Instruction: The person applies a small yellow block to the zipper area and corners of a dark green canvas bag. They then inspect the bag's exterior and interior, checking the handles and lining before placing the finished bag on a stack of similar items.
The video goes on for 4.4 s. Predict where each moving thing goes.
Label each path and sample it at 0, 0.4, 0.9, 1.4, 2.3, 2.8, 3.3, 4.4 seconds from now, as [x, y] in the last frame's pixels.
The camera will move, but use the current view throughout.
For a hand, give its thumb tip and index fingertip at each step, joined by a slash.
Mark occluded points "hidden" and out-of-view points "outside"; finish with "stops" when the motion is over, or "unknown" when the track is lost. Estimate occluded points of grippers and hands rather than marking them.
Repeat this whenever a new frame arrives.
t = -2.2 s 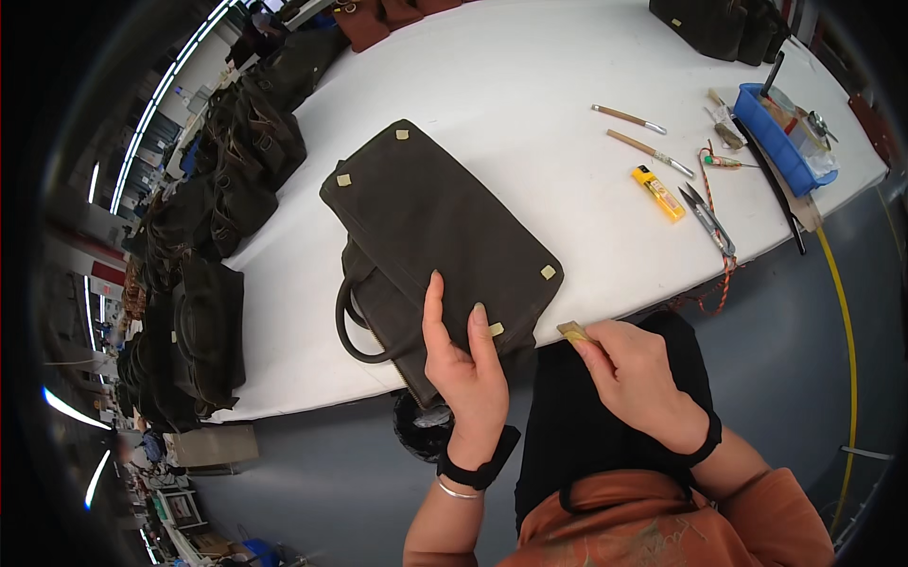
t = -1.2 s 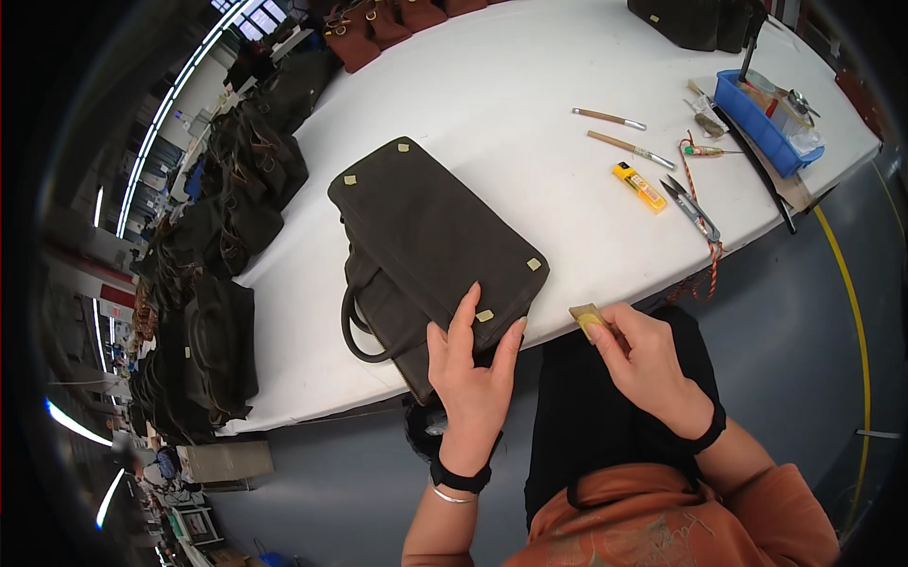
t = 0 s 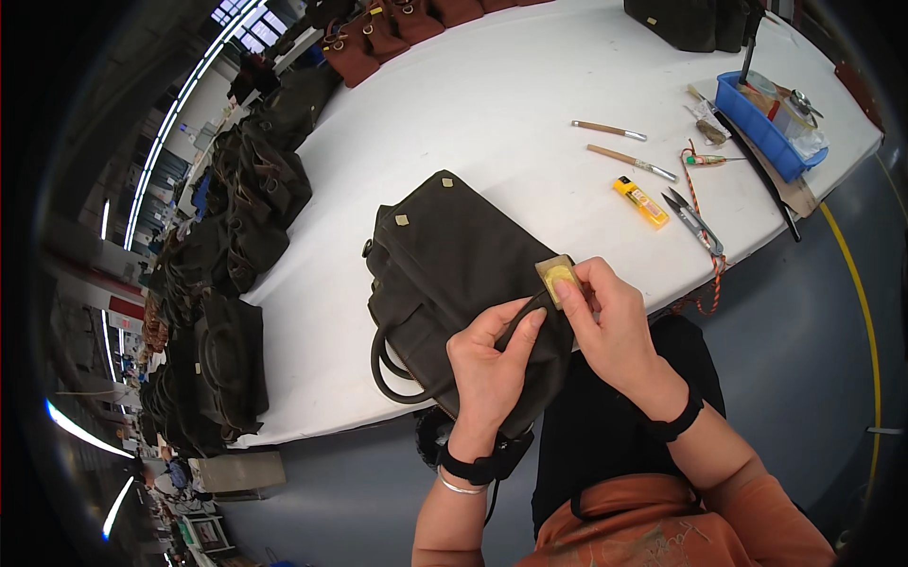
small yellow block: [556, 275] [552, 286] [570, 277] [564, 264] [554, 300] [550, 294] [602, 251] [515, 325]
left hand: [539, 314]/[532, 299] [544, 313]/[537, 297] [552, 304]/[548, 291] [555, 301]/[553, 289] [545, 311]/[538, 298] [541, 311]/[536, 299] [556, 343]/[527, 298] [532, 352]/[519, 340]
right hand: [559, 285]/[572, 290] [554, 302]/[569, 301] [570, 288]/[581, 293] [571, 269]/[584, 277] [558, 310]/[571, 305] [555, 302]/[569, 302] [597, 254]/[608, 264] [522, 337]/[533, 333]

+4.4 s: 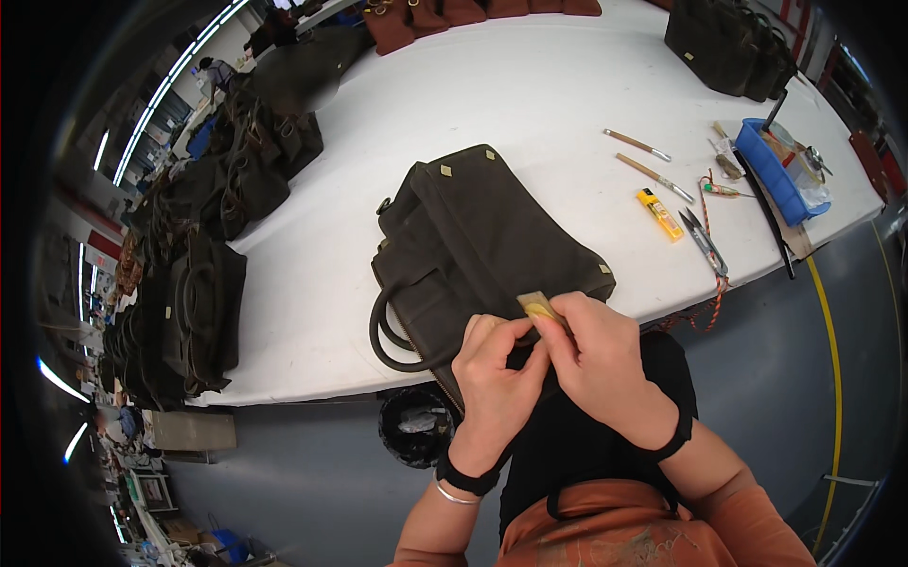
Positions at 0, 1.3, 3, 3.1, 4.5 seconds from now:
dark green canvas bag: [480, 262] [468, 265] [477, 285] [477, 285] [361, 248]
small yellow block: [536, 306] [603, 252] [632, 228] [634, 228] [640, 232]
left hand: [542, 338]/[533, 324] [498, 334]/[490, 320] [472, 334]/[460, 333] [456, 328]/[443, 320] [324, 307]/[326, 309]
right hand: [541, 320]/[553, 317] [594, 267]/[608, 278] [642, 233]/[653, 214] [642, 234]/[653, 212] [605, 318]/[592, 319]

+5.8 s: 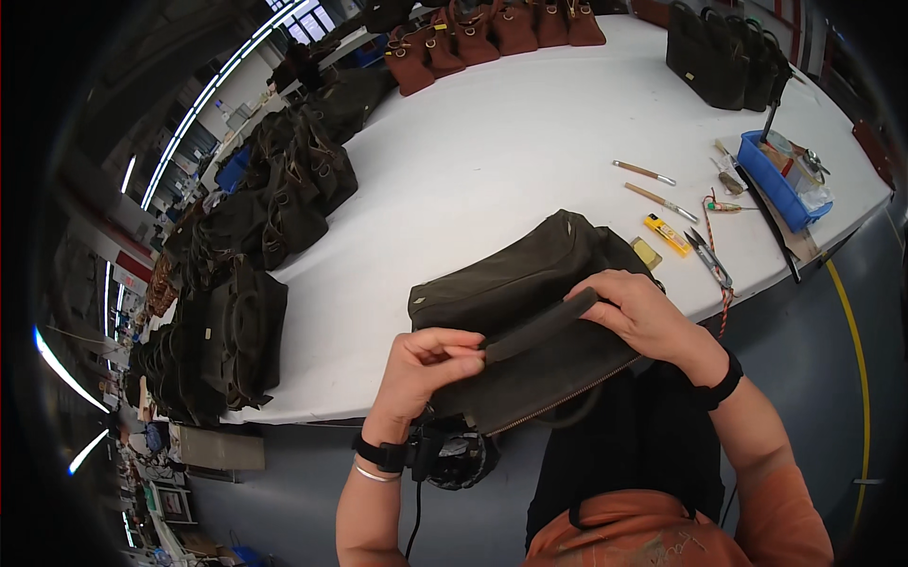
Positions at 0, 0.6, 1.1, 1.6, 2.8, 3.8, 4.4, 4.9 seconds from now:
dark green canvas bag: [532, 323] [532, 326] [530, 321] [550, 326] [564, 335] [568, 328] [556, 338] [553, 336]
left hand: [470, 354]/[472, 333] [478, 289]/[470, 297] [511, 395]/[509, 357] [565, 413]/[580, 368] [471, 357]/[520, 310] [484, 350]/[461, 249] [485, 301]/[472, 276] [518, 211]/[512, 233]
right hand: [576, 317]/[575, 297] [575, 312]/[582, 305] [551, 268]/[590, 289] [560, 195]/[587, 240] [590, 270]/[610, 273] [601, 268]/[634, 284] [588, 281]/[620, 304] [586, 280]/[628, 297]

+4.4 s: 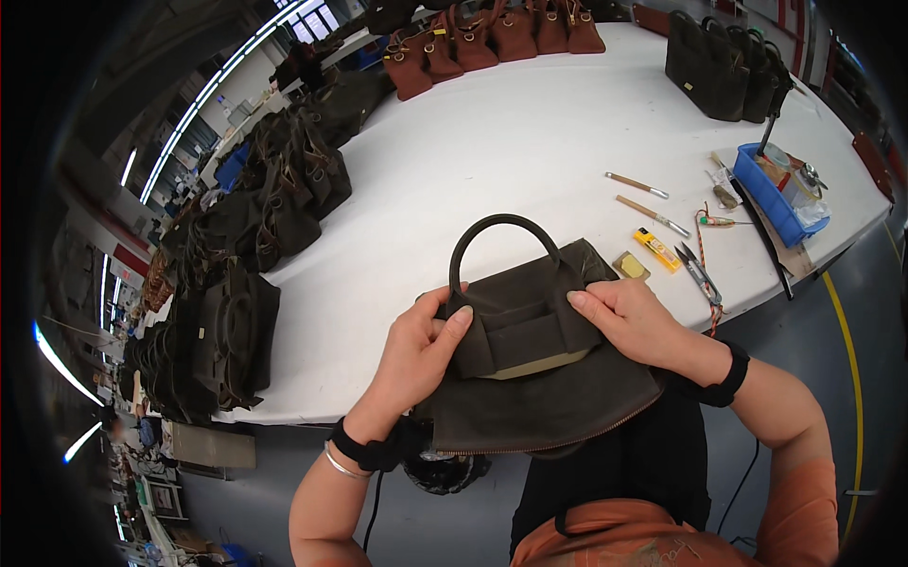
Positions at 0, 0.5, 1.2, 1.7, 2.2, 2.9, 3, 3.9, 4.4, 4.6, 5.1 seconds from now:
dark green canvas bag: [539, 352] [536, 350] [539, 363] [534, 364] [543, 357] [556, 360] [558, 362] [559, 370] [558, 361] [552, 359] [539, 363]
small yellow block: [630, 266] [630, 266] [630, 266] [630, 266] [630, 266] [584, 217] [547, 238] [511, 275] [563, 211] [645, 223] [543, 311]
left hand: [469, 313]/[458, 287] [504, 224]/[499, 245] [508, 230]/[499, 259] [506, 229]/[498, 257] [503, 242]/[508, 267] [515, 272]/[529, 293] [514, 274]/[529, 293] [517, 268]/[525, 292] [508, 264]/[518, 284] [501, 252]/[517, 260] [477, 248]/[490, 248]
right hand: [573, 295]/[606, 318] [571, 295]/[614, 312] [515, 258]/[541, 244] [525, 228]/[535, 241] [563, 218]/[576, 232] [604, 231]/[609, 224] [571, 241]/[567, 234] [536, 253]/[531, 258] [582, 205]/[584, 205] [652, 224]/[654, 226] [585, 302]/[569, 296]

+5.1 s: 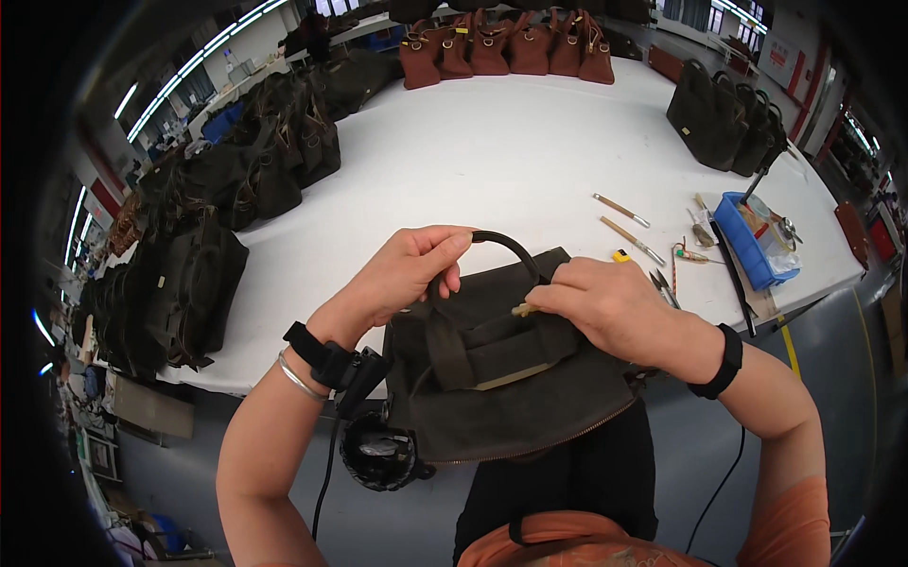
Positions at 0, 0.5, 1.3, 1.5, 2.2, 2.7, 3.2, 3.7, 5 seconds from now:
dark green canvas bag: [508, 361] [517, 359] [523, 355] [526, 352] [504, 358] [502, 361] [502, 346] [493, 327] [514, 302]
small yellow block: [525, 308] [615, 284] hidden hidden [616, 281] stops
left hand: [466, 238]/[475, 242] [466, 250]/[462, 227] [531, 305]/[516, 312] [524, 307]/[515, 308] [343, 393]/[347, 375] [438, 386]/[432, 380] [440, 324]/[426, 323] [456, 322]/[446, 319] [484, 381]/[485, 364]
right hand: [564, 306]/[550, 298] [623, 284]/[621, 275] [601, 300]/[603, 278] [566, 312]/[567, 286] [575, 325]/[573, 311] [580, 319]/[583, 308] [574, 300]/[582, 297] [551, 289]/[569, 296] [550, 265]/[560, 254]

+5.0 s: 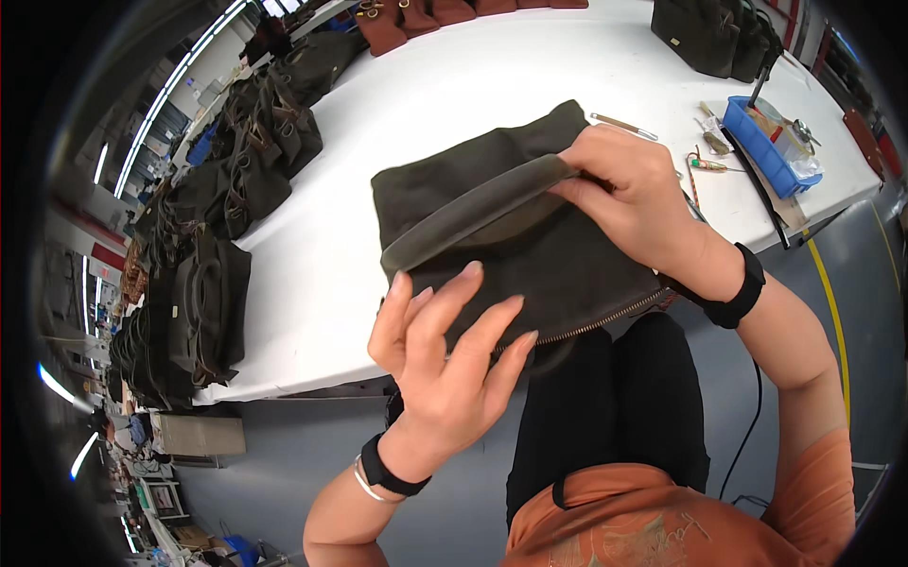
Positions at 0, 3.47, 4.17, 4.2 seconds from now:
dark green canvas bag: [518, 238] [500, 260] [484, 281] [480, 280]
left hand: [500, 333]/[494, 313] [541, 393]/[502, 285] [458, 262]/[452, 216] [454, 261]/[447, 219]
right hand: [550, 189]/[558, 175] [486, 118]/[485, 100] [475, 214]/[477, 207] [473, 235]/[476, 226]

